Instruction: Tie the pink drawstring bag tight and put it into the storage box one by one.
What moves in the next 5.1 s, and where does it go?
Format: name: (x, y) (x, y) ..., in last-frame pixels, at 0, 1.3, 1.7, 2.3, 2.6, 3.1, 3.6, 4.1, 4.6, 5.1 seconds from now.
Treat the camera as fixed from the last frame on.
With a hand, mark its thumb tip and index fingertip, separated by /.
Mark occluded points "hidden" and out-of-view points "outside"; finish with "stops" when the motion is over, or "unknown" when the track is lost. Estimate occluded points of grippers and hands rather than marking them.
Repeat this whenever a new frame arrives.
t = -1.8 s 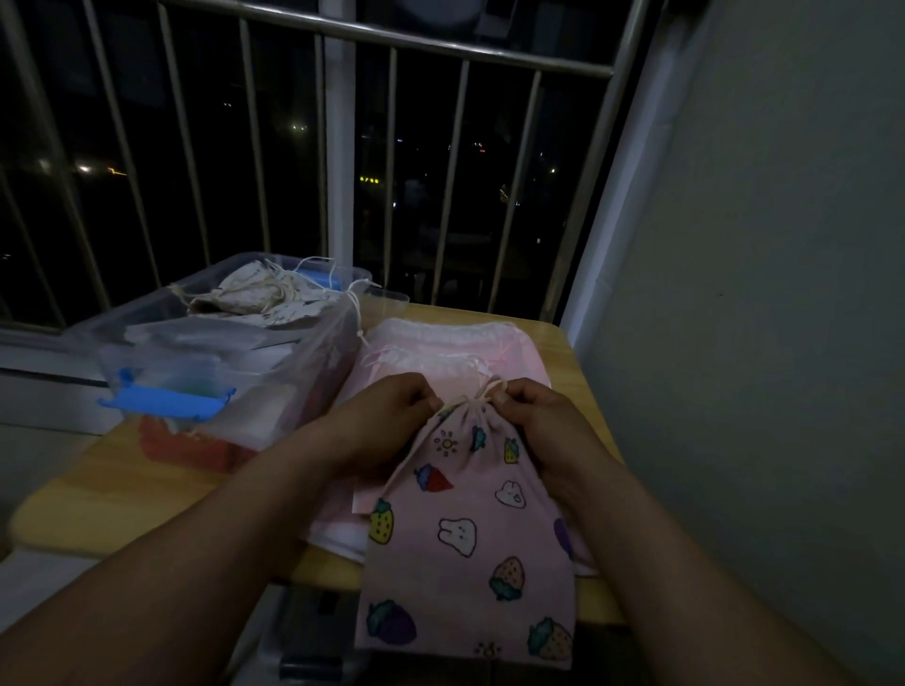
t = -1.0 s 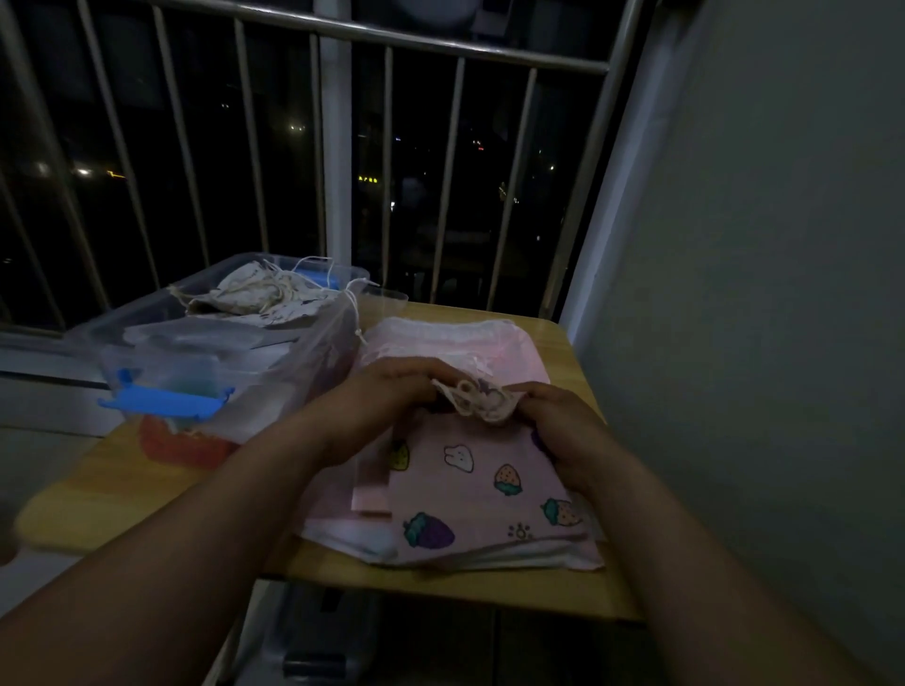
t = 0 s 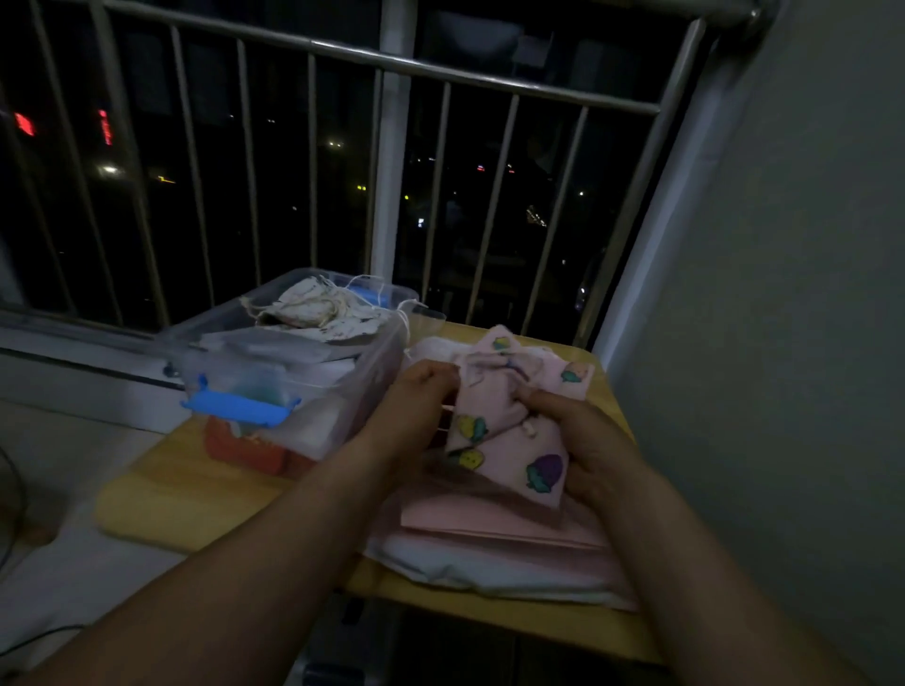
pink fruit-print drawstring pouch: (512, 413) (317, 304) stops
small white sheer pouch with brown contents: hidden (456, 431) (472, 430) (512, 425) (502, 495) (501, 510) (500, 500) (496, 521) (497, 557) (503, 549)
left hand: (458, 380)/(471, 385) (414, 418)/(410, 420) (444, 397)/(423, 407) (477, 421)/(488, 424) (467, 396)/(479, 412) (459, 383)/(483, 393) (435, 376)/(465, 391) (424, 368)/(435, 392) (495, 389)/(514, 412) (494, 382)/(503, 402)
right hand: (510, 391)/(503, 382) (517, 429)/(516, 429) (505, 425)/(494, 417) (550, 403)/(529, 407) (535, 442)/(514, 428) (533, 400)/(519, 400) (554, 408)/(555, 421) (569, 408)/(585, 425) (550, 381)/(536, 393) (497, 426)/(487, 433)

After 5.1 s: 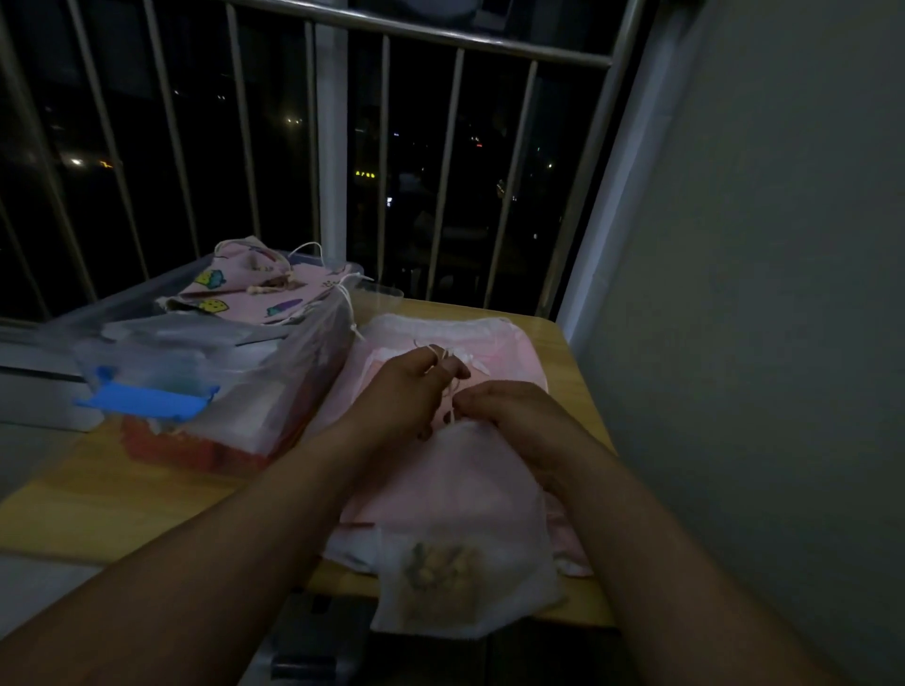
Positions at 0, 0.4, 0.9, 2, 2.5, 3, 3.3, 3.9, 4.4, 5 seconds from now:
small white sheer pouch with brown contents: (467, 530) (463, 527) (444, 563) (455, 526) (454, 529) (459, 531) (459, 530) (469, 530) (467, 538) (454, 494)
left hand: (452, 359)/(463, 379) (427, 346)/(450, 374) (434, 326)/(466, 337) (467, 385)/(451, 400) (451, 398)/(443, 423) (455, 416)/(450, 418) (460, 409)/(461, 403) (454, 422)/(457, 428) (461, 404)/(466, 418) (443, 370)/(424, 392)
right hand: (457, 404)/(447, 413) (455, 402)/(449, 407) (425, 418)/(418, 437) (465, 394)/(465, 406) (458, 412)/(456, 414) (463, 408)/(462, 406) (460, 402)/(459, 403) (459, 394)/(456, 393) (455, 400)/(448, 401) (469, 383)/(466, 391)

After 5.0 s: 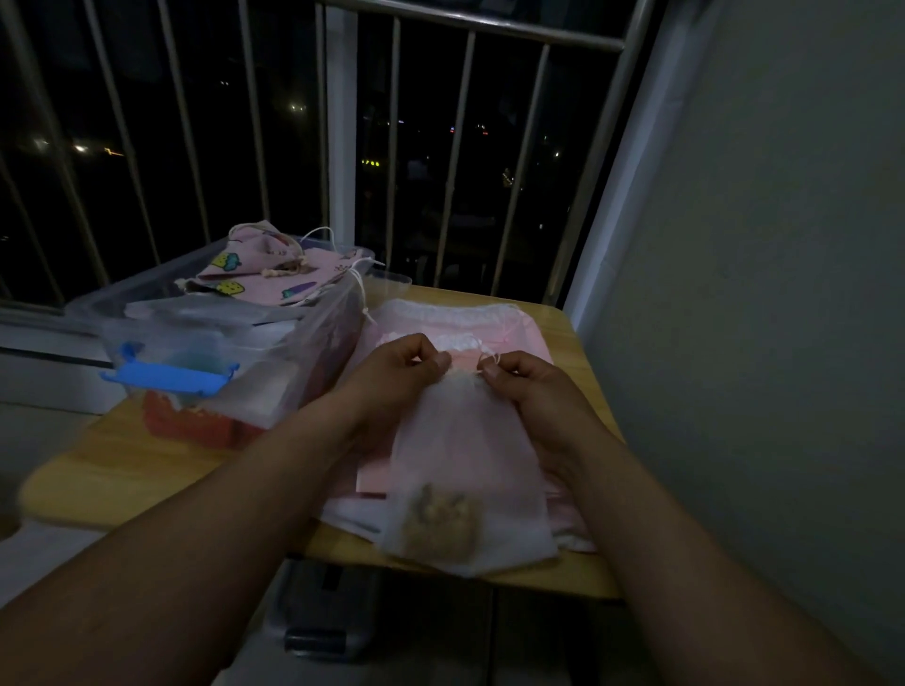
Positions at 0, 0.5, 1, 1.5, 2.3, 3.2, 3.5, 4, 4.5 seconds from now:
small white sheer pouch with brown contents: (465, 474) (468, 454) (465, 395) (326, 199) (235, 279) stops
pink drawstring bag with white frill: (462, 361) (462, 361) (462, 361) (462, 361) (462, 361) (457, 425) (472, 469) (480, 477) (493, 513)
left hand: (455, 353)/(437, 374) (429, 341)/(425, 373) (401, 329)/(425, 352) (392, 359)/(413, 386) (392, 380)/(388, 375) (405, 367)/(382, 355) (420, 384)/(392, 369) (426, 412)/(420, 358) (440, 406)/(437, 393)
right hand: (480, 366)/(478, 374) (481, 404)/(473, 414) (502, 354)/(493, 366) (352, 181)/(340, 194) (522, 388)/(511, 404) (512, 392)/(507, 400) (535, 435)/(514, 424) (533, 444)/(512, 432) (522, 399)/(519, 404)

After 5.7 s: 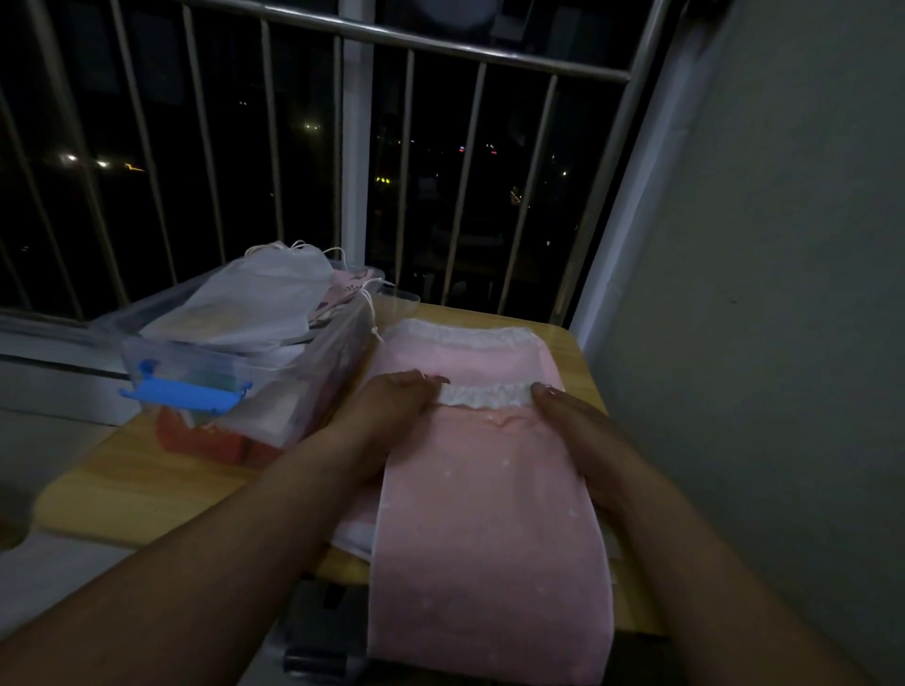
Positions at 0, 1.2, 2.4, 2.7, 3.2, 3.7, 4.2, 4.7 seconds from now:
pink drawstring bag with white frill: (489, 530) (478, 529) (491, 567) (489, 557) (481, 576) (488, 557) stops
left hand: (438, 381)/(449, 400) (391, 358)/(396, 370) (475, 372)/(481, 398) (450, 355)/(466, 384) (464, 336)/(484, 355) (490, 409)/(477, 417) (487, 410)/(469, 432) (487, 425)/(486, 421)
right hand: (529, 384)/(517, 388) (572, 393)/(590, 410) (482, 411)/(474, 424) (483, 414)/(473, 421) (457, 426)/(447, 441) (497, 436)/(489, 436) (495, 427)/(486, 428) (487, 411)/(489, 417)

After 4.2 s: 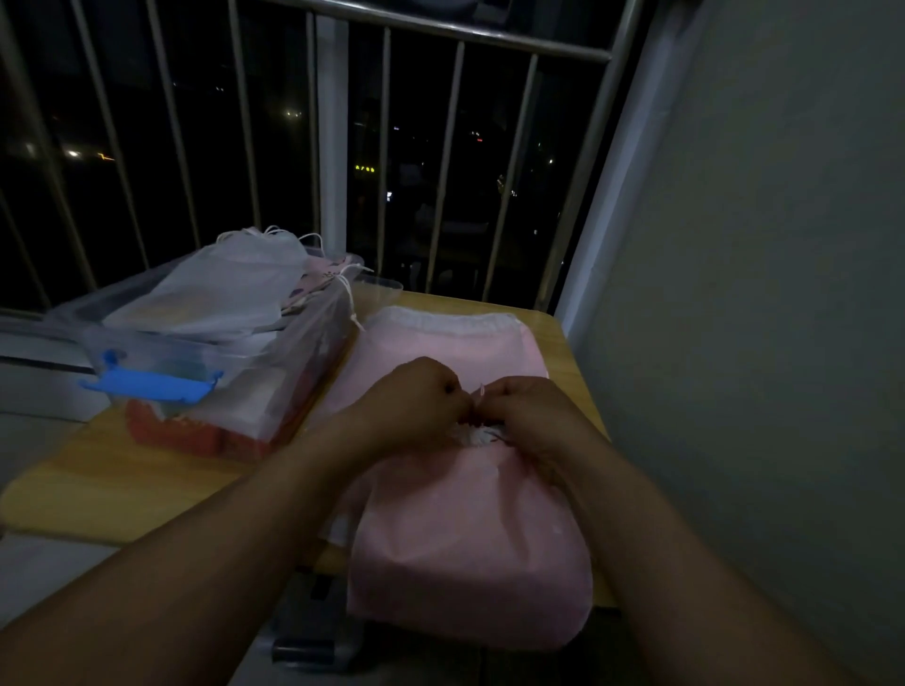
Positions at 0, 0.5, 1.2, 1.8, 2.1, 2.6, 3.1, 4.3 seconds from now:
pink drawstring bag with white frill: (471, 537) (471, 540) (490, 548) (482, 536) (490, 548) (508, 557) (476, 534) (475, 438)
left hand: (468, 394)/(451, 417) (469, 409)/(468, 405) (466, 406)/(457, 421) (459, 400)/(455, 414) (459, 392)/(448, 403) (440, 398)/(427, 403) (419, 379)/(409, 388) (415, 369)/(431, 375)
right hand: (477, 412)/(468, 413) (469, 396)/(471, 401) (467, 391)/(464, 387) (467, 382)/(461, 385) (471, 379)/(469, 381) (473, 375)/(472, 387) (470, 375)/(469, 388) (537, 380)/(515, 395)

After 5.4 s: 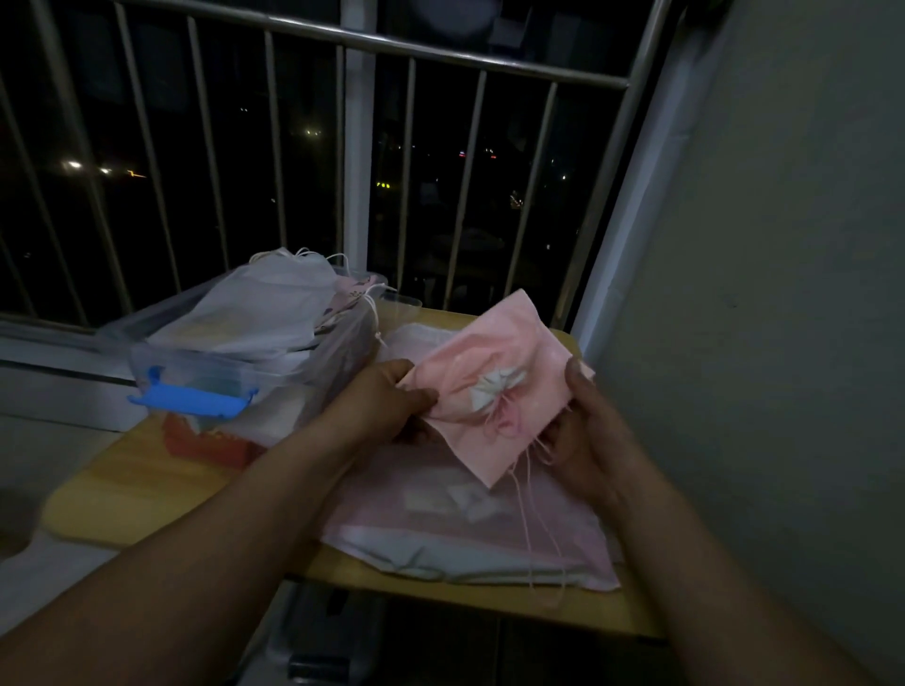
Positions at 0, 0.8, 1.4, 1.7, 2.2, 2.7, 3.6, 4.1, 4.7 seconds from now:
pink drawstring bag with white frill: (492, 388) (452, 253) (245, 267) (255, 292) (269, 309) (282, 316) stops
large translucent white drawstring bag: (460, 502) (460, 502) (460, 502) (460, 502) (460, 502) (460, 502) (460, 502) (460, 502) (485, 489)
left hand: (432, 397)/(435, 394) (405, 282)/(406, 245) (299, 309)/(306, 296) (296, 349)/(299, 337) (277, 400)/(280, 383) (308, 268)/(305, 275) (444, 441)/(435, 408) (445, 438)/(439, 405) (434, 420)/(408, 388)
right hand: (557, 364)/(529, 372) (465, 266)/(463, 268) (294, 247)/(289, 207) (297, 334)/(287, 311) (287, 375)/(286, 345) (326, 245)/(326, 250) (531, 424)/(544, 390) (527, 389)/(544, 402) (549, 471)/(553, 479)

